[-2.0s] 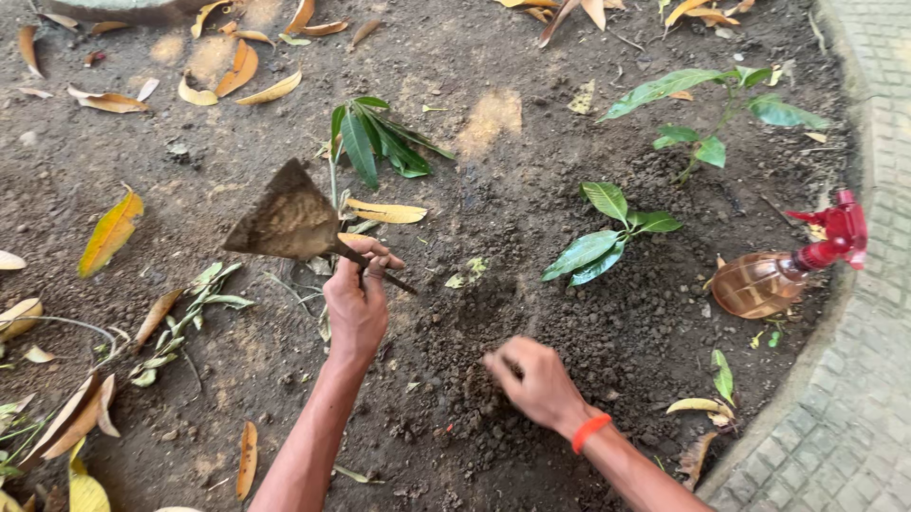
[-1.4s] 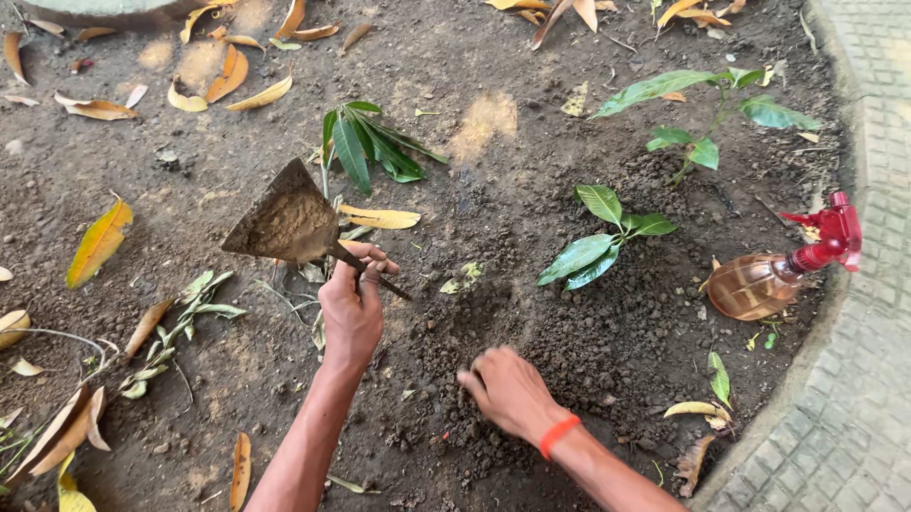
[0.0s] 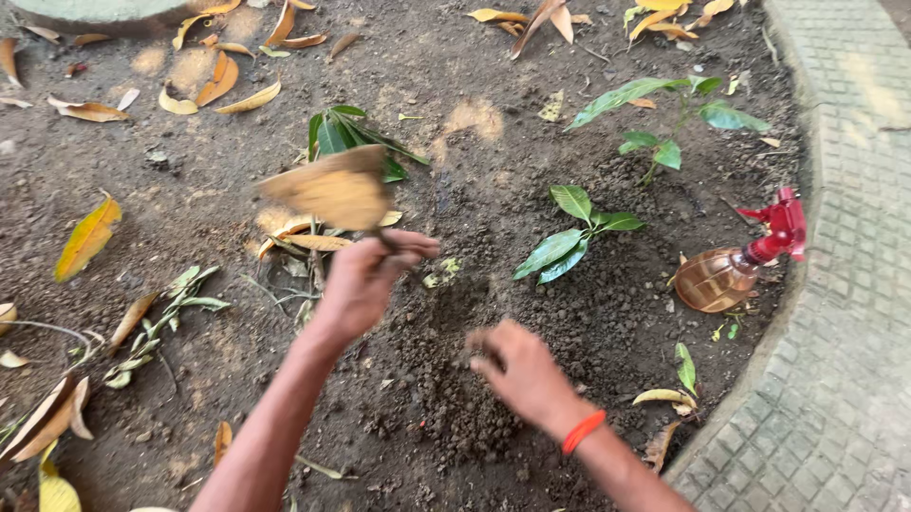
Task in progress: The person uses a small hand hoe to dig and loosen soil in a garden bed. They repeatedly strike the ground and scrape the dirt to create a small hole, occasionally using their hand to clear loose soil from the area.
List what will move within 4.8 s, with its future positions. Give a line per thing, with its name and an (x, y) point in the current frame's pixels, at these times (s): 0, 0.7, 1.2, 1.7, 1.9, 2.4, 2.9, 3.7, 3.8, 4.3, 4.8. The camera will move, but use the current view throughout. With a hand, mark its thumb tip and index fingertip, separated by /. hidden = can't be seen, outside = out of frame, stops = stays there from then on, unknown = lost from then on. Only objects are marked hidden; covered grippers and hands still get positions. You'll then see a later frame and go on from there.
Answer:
small metal hand hoe: (349, 199) (518, 245) (598, 256) (559, 260) (554, 273) (579, 259) (565, 245) (580, 259) (580, 259) (593, 275) (596, 268)
left hand: (409, 259)/(429, 253) (495, 302)/(508, 299) (411, 329)/(387, 279) (399, 348)/(388, 313) (403, 346)/(391, 309) (406, 346)/(390, 305) (402, 345)/(390, 308) (395, 343)/(385, 306) (393, 343)/(385, 311) (399, 336)/(389, 303) (397, 345)/(390, 310)
right hand: (475, 366)/(475, 344) (510, 251)/(482, 268) (563, 270)/(552, 306) (515, 265)/(520, 305) (507, 266)/(512, 306) (530, 258)/(534, 298) (506, 256)/(512, 288) (523, 247)/(541, 287) (527, 246)/(536, 285) (539, 262)/(550, 300) (538, 259)/(549, 297)

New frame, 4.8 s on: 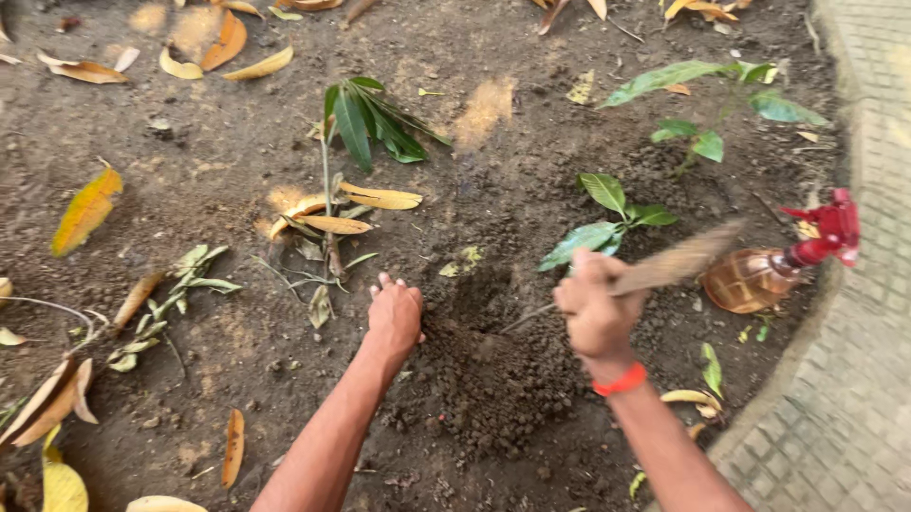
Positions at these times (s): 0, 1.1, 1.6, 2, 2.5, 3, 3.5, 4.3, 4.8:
small metal hand hoe: (652, 272) (664, 292) (682, 324) (719, 377) (673, 310) (646, 321) (651, 233) (641, 260) (608, 279)
left hand: (416, 334)/(409, 297) (419, 335)/(400, 282) stops
right hand: (588, 258)/(596, 299) (600, 269)/(607, 307) (636, 291)/(626, 329) (693, 323)/(666, 360) (627, 272)/(615, 316) (608, 276)/(589, 316) (614, 208)/(599, 254) (599, 239)/(581, 279) (562, 267)/(551, 303)

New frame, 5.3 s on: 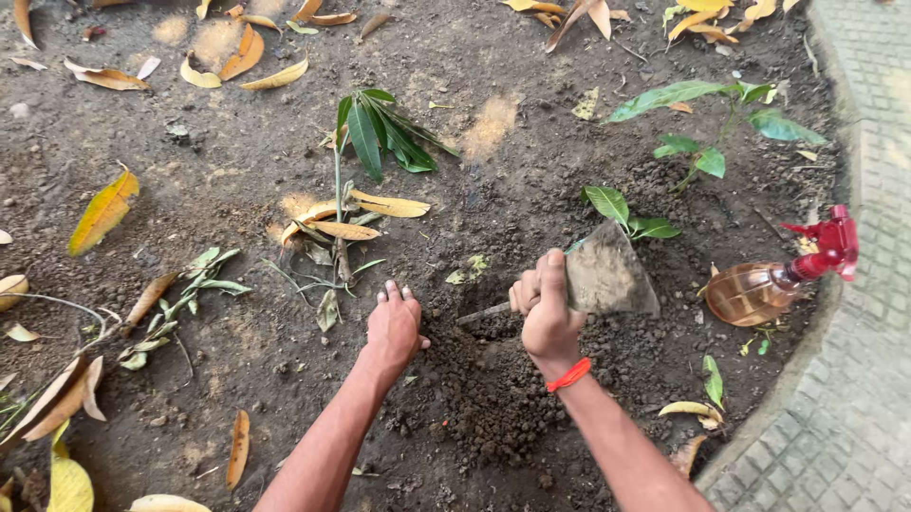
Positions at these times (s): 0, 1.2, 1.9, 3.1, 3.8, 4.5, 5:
small metal hand hoe: (592, 279) (562, 262) (549, 217) (545, 190) (413, 189) (550, 197) (599, 194)
right hand: (557, 255)/(545, 294) (530, 241)/(525, 277) (514, 229)/(516, 245) (569, 179)/(525, 212) (439, 193)/(424, 226) (557, 186)/(528, 216) (600, 187)/(571, 215)

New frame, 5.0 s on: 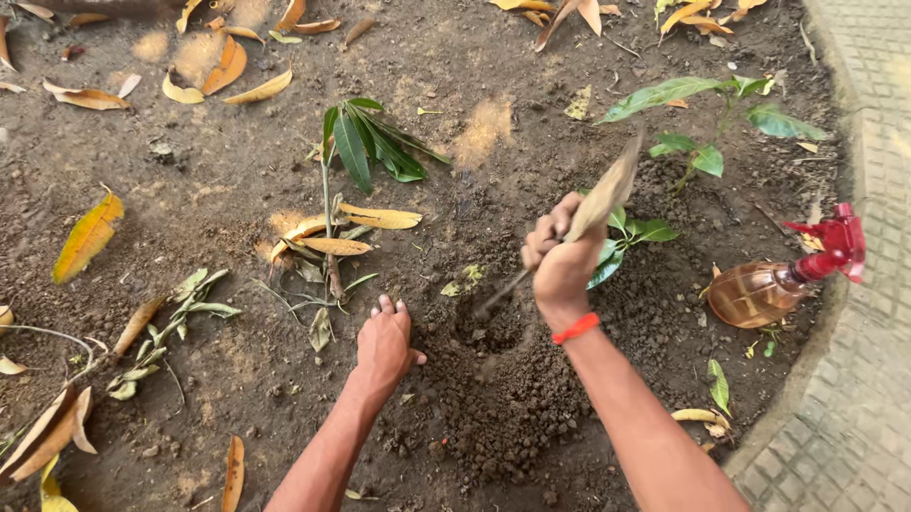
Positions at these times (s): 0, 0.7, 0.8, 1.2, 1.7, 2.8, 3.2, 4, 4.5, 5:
small metal hand hoe: (594, 209) (548, 197) (546, 200) (579, 179) (559, 145) (367, 161) (572, 169) (534, 216) (528, 249) (568, 236)
right hand: (594, 202)/(565, 231) (543, 211)/(524, 232) (549, 218)/(526, 230) (570, 197)/(535, 224) (555, 170)/(540, 205) (384, 188)/(402, 226) (565, 194)/(541, 226) (537, 230)/(516, 264) (525, 263)/(510, 291) (566, 255)/(533, 279)

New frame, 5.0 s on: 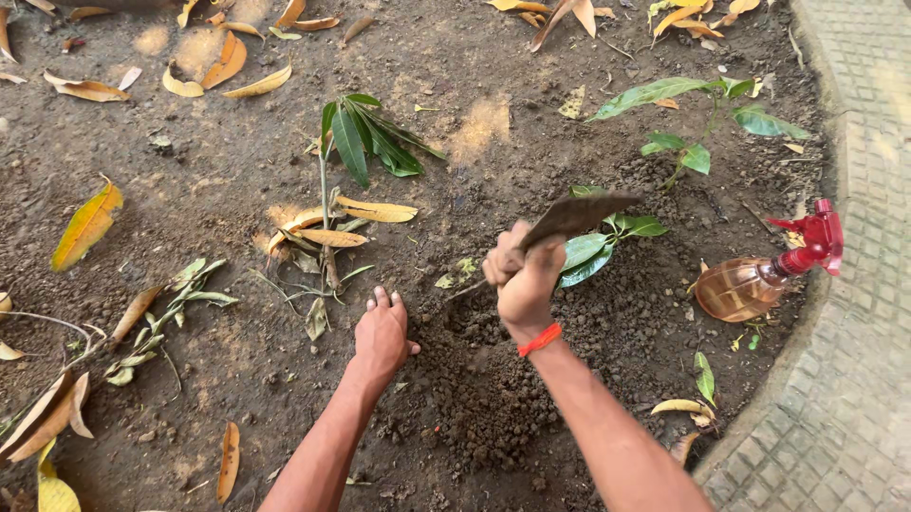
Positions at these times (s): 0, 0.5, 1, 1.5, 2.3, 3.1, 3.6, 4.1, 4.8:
small metal hand hoe: (558, 223) (555, 243) (557, 232) (561, 236) (600, 146) (539, 172) (574, 166) (598, 186) (593, 209)
right hand: (556, 241)/(525, 266) (553, 260)/(523, 283) (553, 252)/(522, 276) (547, 258)/(522, 284) (595, 178)/(565, 209) (534, 195)/(520, 237) (570, 183)/(545, 214) (590, 206)/(560, 233) (594, 221)/(559, 243)

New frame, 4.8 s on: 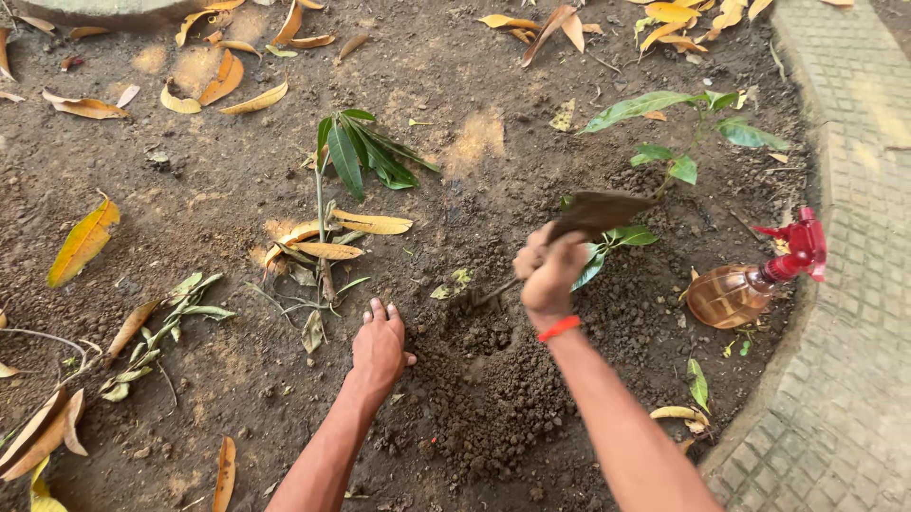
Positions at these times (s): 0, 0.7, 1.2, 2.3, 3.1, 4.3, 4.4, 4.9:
small metal hand hoe: (584, 219) (536, 214) (586, 168) (680, 244) (638, 175) (581, 183) (583, 216) (655, 284)
right hand: (584, 231)/(550, 253) (529, 231)/(511, 260) (581, 195)/(548, 225) (662, 253)/(623, 282) (617, 176)/(596, 220) (560, 196)/(549, 229) (556, 222)/(544, 248) (625, 276)/(602, 304)

